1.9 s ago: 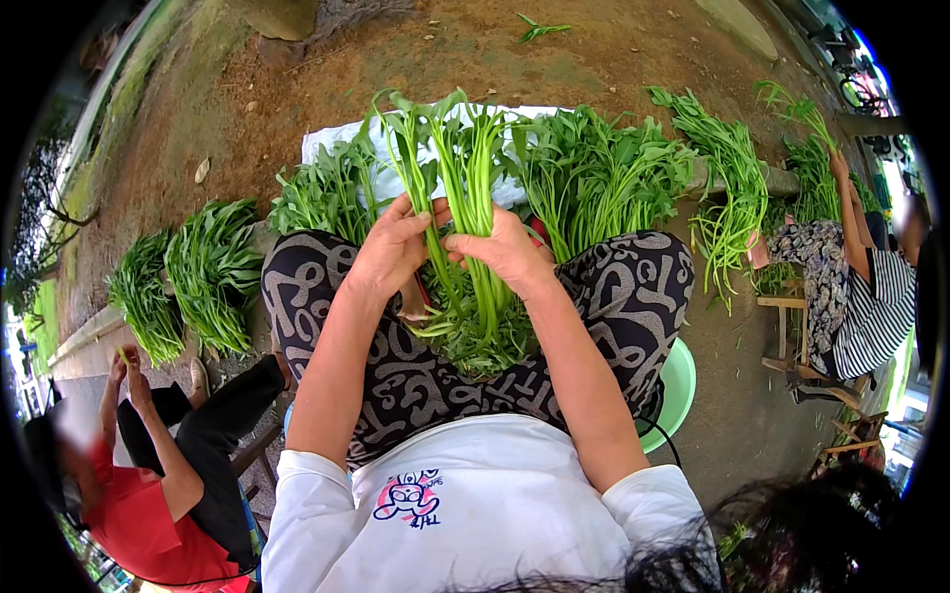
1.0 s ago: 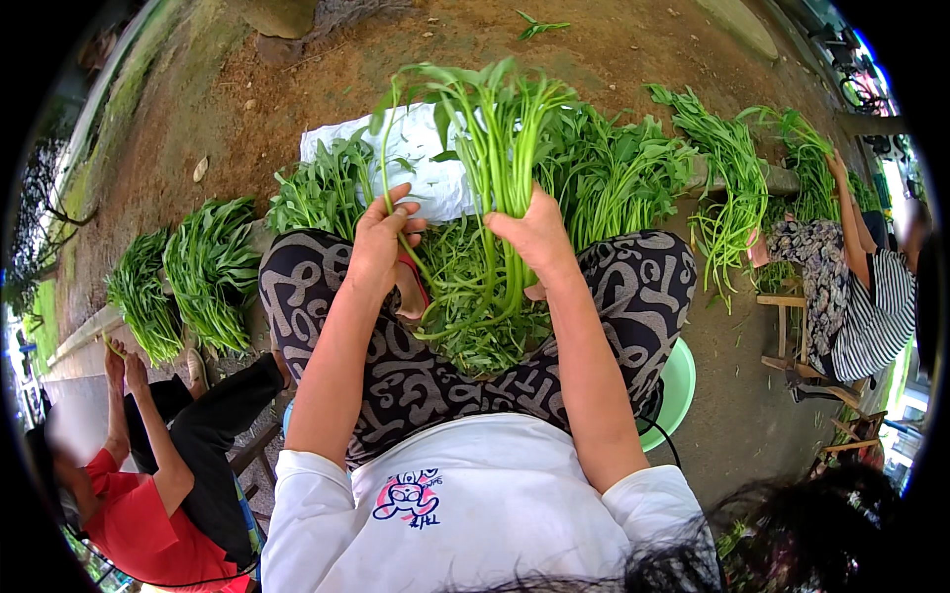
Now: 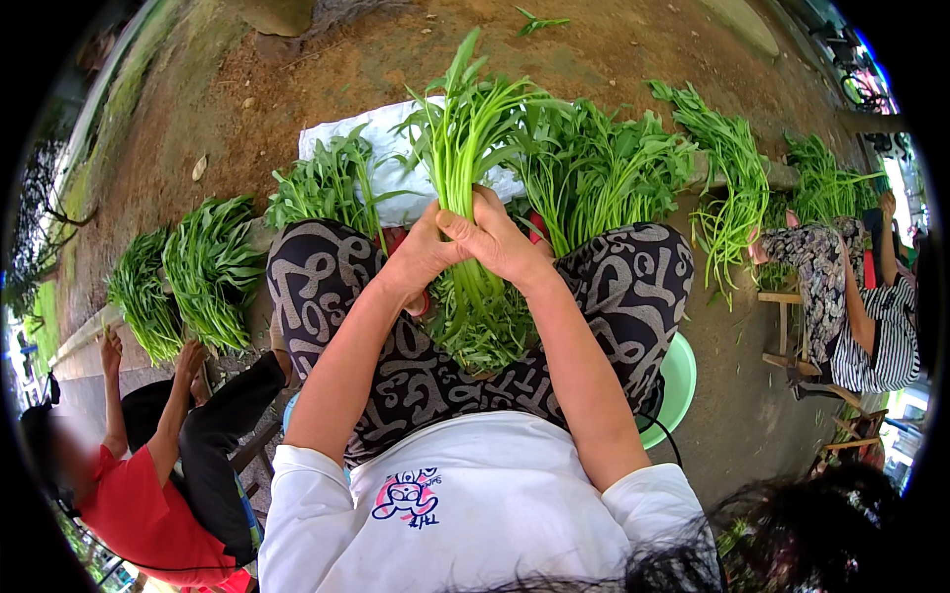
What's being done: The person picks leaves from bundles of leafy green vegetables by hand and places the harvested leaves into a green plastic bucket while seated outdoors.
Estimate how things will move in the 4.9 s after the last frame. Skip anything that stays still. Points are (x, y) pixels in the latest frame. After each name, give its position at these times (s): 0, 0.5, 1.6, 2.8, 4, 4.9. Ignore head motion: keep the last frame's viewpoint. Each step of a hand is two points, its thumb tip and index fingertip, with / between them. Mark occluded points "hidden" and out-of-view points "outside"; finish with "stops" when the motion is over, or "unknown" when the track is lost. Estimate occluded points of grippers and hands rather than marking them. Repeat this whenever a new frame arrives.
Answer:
bunch of water spinach: (463, 193) (334, 142) (251, 212) (336, 201) hidden hidden
left hand: (485, 241)/(472, 205) (376, 151)/(353, 126) (271, 233)/(246, 226) (271, 221)/(265, 202) (374, 178)/(377, 158) (500, 262)/(499, 243)
right hand: (442, 216)/(445, 199) (499, 182)/(503, 163) (484, 193)/(484, 176) (488, 276)/(490, 278) (407, 249)/(409, 235) (551, 246)/(561, 240)

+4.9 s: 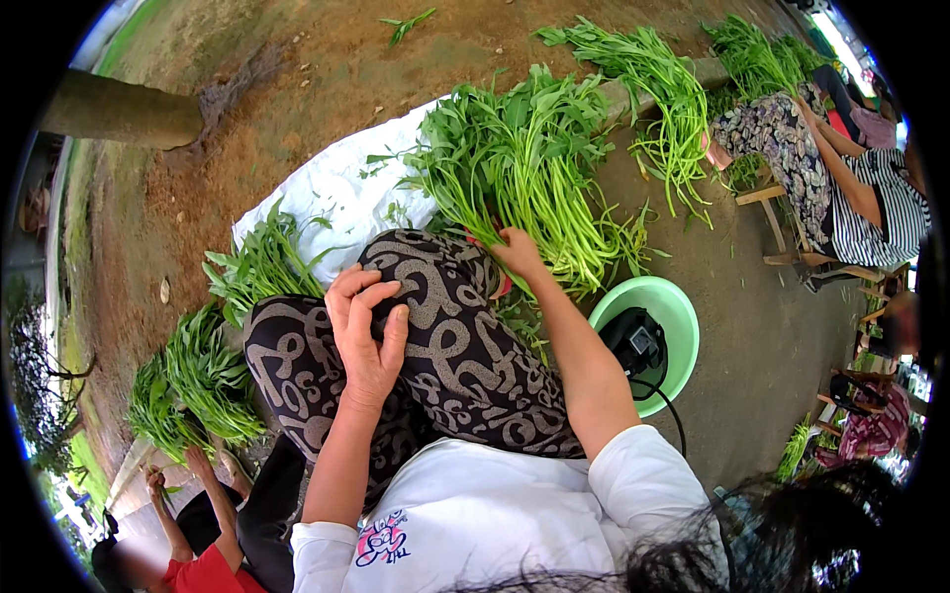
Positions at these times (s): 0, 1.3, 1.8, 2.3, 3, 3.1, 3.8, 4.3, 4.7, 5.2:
bunch of water spinach: (478, 208) (483, 214) (543, 101) (375, 80) (348, 228) (344, 229) (341, 223) (317, 249) (341, 234) (325, 241)
left hand: (401, 307)/(391, 290) (390, 298)/(389, 285) (408, 292)/(406, 277) (318, 276)/(313, 257) (381, 283)/(368, 252) (380, 281)/(365, 249) (376, 275)/(366, 243) (348, 266)/(335, 251) (371, 271)/(352, 249) (356, 267)/(343, 246)
right hand: (492, 243)/(502, 232) (494, 251)/(494, 242) (521, 134)/(520, 129) (324, 129)/(334, 120) (351, 257)/(367, 235) (360, 246)/(369, 228) (363, 234)/(365, 232) (402, 183)/(404, 174) (360, 215)/(369, 203) (386, 182)/(383, 178)

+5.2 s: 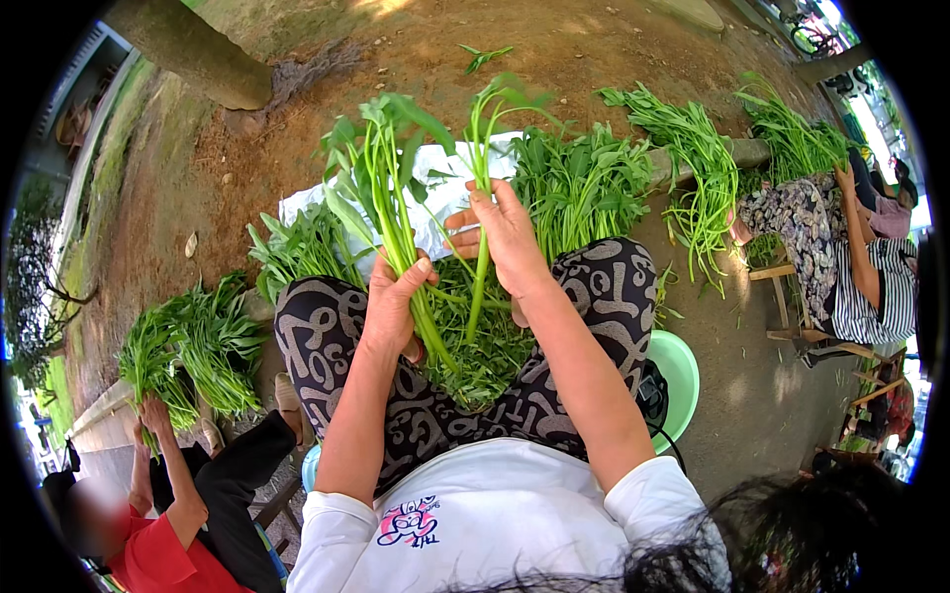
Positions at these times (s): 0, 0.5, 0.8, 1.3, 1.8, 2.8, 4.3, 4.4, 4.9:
bunch of water spinach: (404, 230) (432, 224) (433, 225) (393, 235) (440, 217) (497, 204) (482, 222) (478, 221) (469, 229)
left hand: (427, 260)/(415, 239) (453, 276)/(438, 241) (451, 276)/(433, 235) (421, 257)/(405, 233) (458, 276)/(440, 242) (419, 261)/(414, 242) (406, 254)/(414, 238) (413, 257)/(421, 241) (444, 274)/(443, 249)
right hand: (477, 192)/(469, 189) (435, 230)/(447, 211) (439, 235)/(445, 225) (490, 190)/(482, 187) (431, 237)/(438, 222) (472, 203)/(480, 196) (465, 216)/(468, 195) (465, 216)/(468, 194) (456, 213)/(462, 200)

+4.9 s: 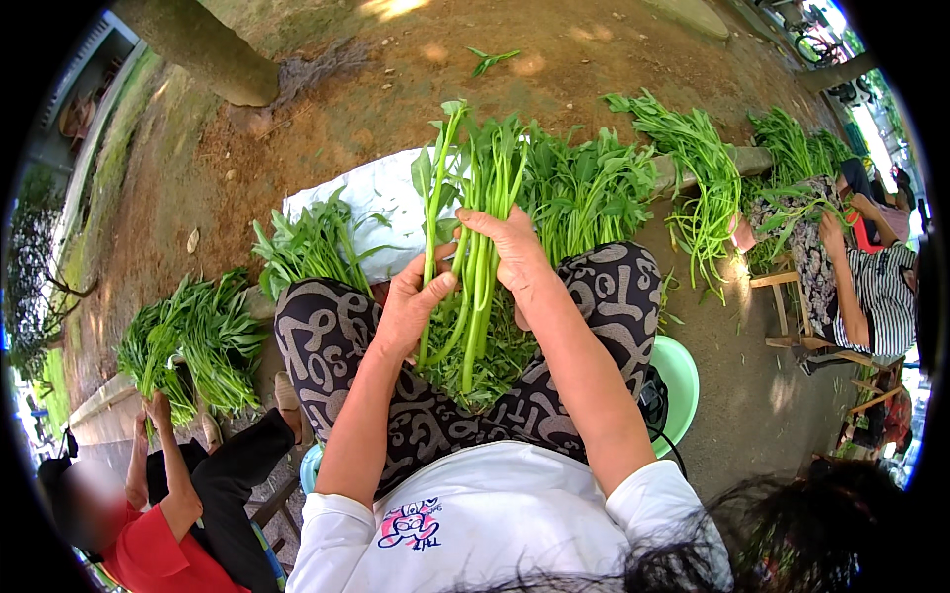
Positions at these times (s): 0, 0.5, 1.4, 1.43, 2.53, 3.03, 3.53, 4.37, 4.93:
bunch of water spinach: (478, 230) (476, 225) (473, 220) (472, 220) (181, 206) (331, 297) (327, 293) hidden hidden
left hand: (452, 274)/(452, 249) (441, 259)/(449, 241) (454, 252)/(453, 228) (451, 250)/(451, 227) (200, 179)/(185, 181) (358, 337)/(324, 325) (349, 340)/(312, 330) (348, 228)/(359, 224) (370, 225)/(367, 216)
right hand: (466, 214)/(472, 201) (464, 216)/(466, 201) (460, 227)/(456, 208) (459, 230)/(454, 211) (486, 189)/(483, 176) (471, 199)/(468, 187) (451, 203)/(447, 190) (356, 273)/(356, 265) (405, 222)/(401, 221)

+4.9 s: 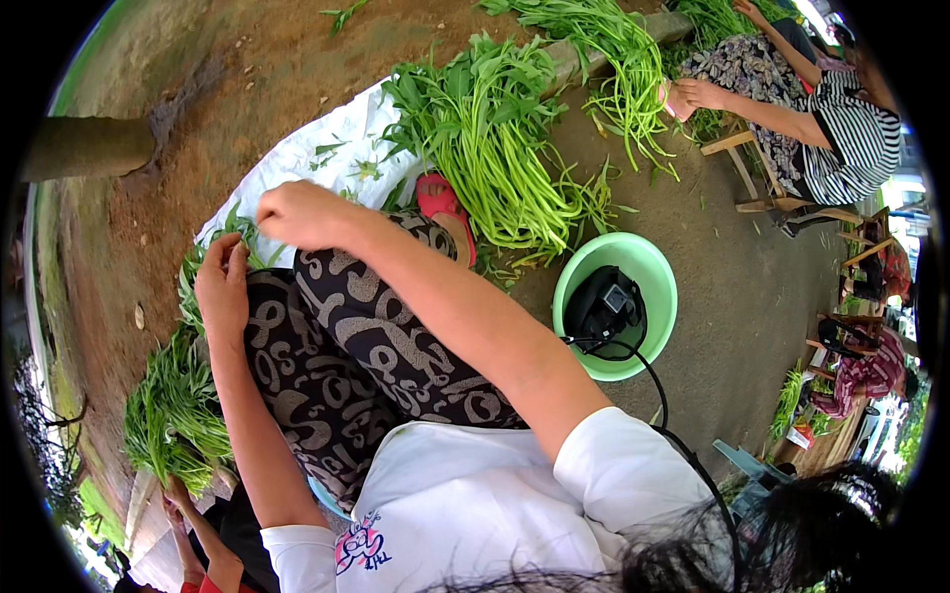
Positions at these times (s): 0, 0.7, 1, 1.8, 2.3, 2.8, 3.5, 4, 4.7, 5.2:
bunch of water spinach: hidden hidden hidden (527, 136) (534, 137) (531, 127) (541, 131) (592, 113) (479, 148) (461, 160)
left hand: (239, 247)/(237, 237) (251, 237)/(249, 228) (248, 242)/(247, 232) (250, 241)/(247, 233) (249, 241)/(247, 232) (248, 241)/(246, 233) (249, 241)/(247, 232) (246, 240)/(246, 230) (513, 154)/(494, 159) (495, 168)/(483, 159)
right hand: (266, 229)/(267, 227) (485, 173)/(492, 157) (511, 154)/(535, 140) (520, 161)/(536, 148) (533, 158)/(546, 145) (530, 141)/(538, 129) (538, 150)/(542, 140) (580, 131)/(590, 123) (515, 200)/(509, 172) (516, 155)/(503, 159)

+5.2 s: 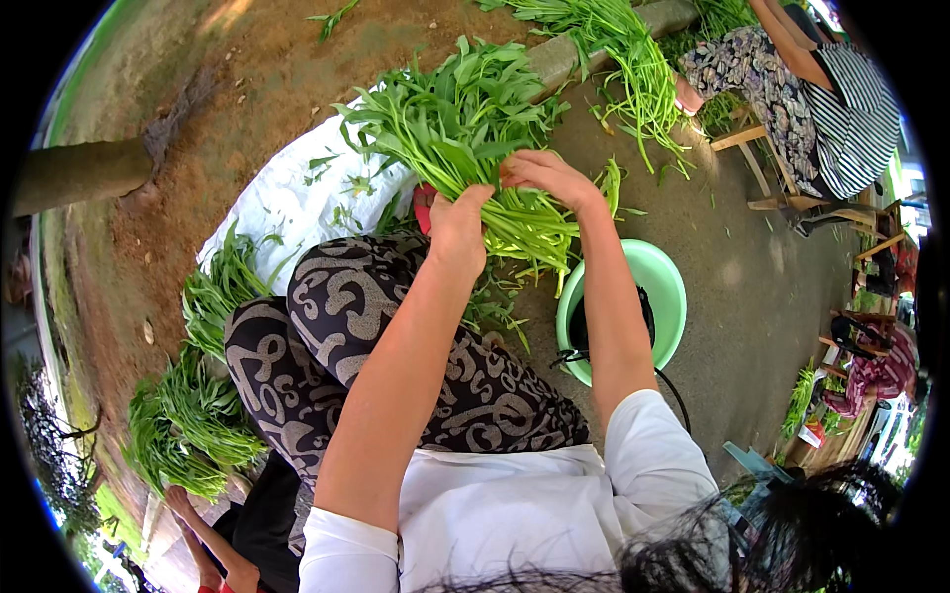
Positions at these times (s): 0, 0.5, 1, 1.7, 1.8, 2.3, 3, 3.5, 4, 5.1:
bunch of water spinach: (453, 175) (417, 187) (140, 294) (137, 354) (163, 335) (251, 276) (244, 300) (253, 292) (258, 285) (286, 259)
left hand: (487, 184)/(475, 174) (469, 228)/(474, 201) (98, 303)/(99, 291) (110, 356)/(112, 339) (136, 327)/(142, 308) (245, 327)/(286, 286) (264, 317)/(259, 294) (273, 311)/(266, 292) (264, 310)/(271, 279) (266, 295)/(283, 277)
right hand: (510, 167)/(498, 169) (511, 196)/(507, 190) (513, 127)/(509, 118) (231, 389)/(206, 304) (248, 394)/(242, 339) (280, 331)/(276, 306) (293, 322)/(290, 300) (287, 328)/(288, 307) (277, 341)/(280, 304) (299, 296)/(306, 267)

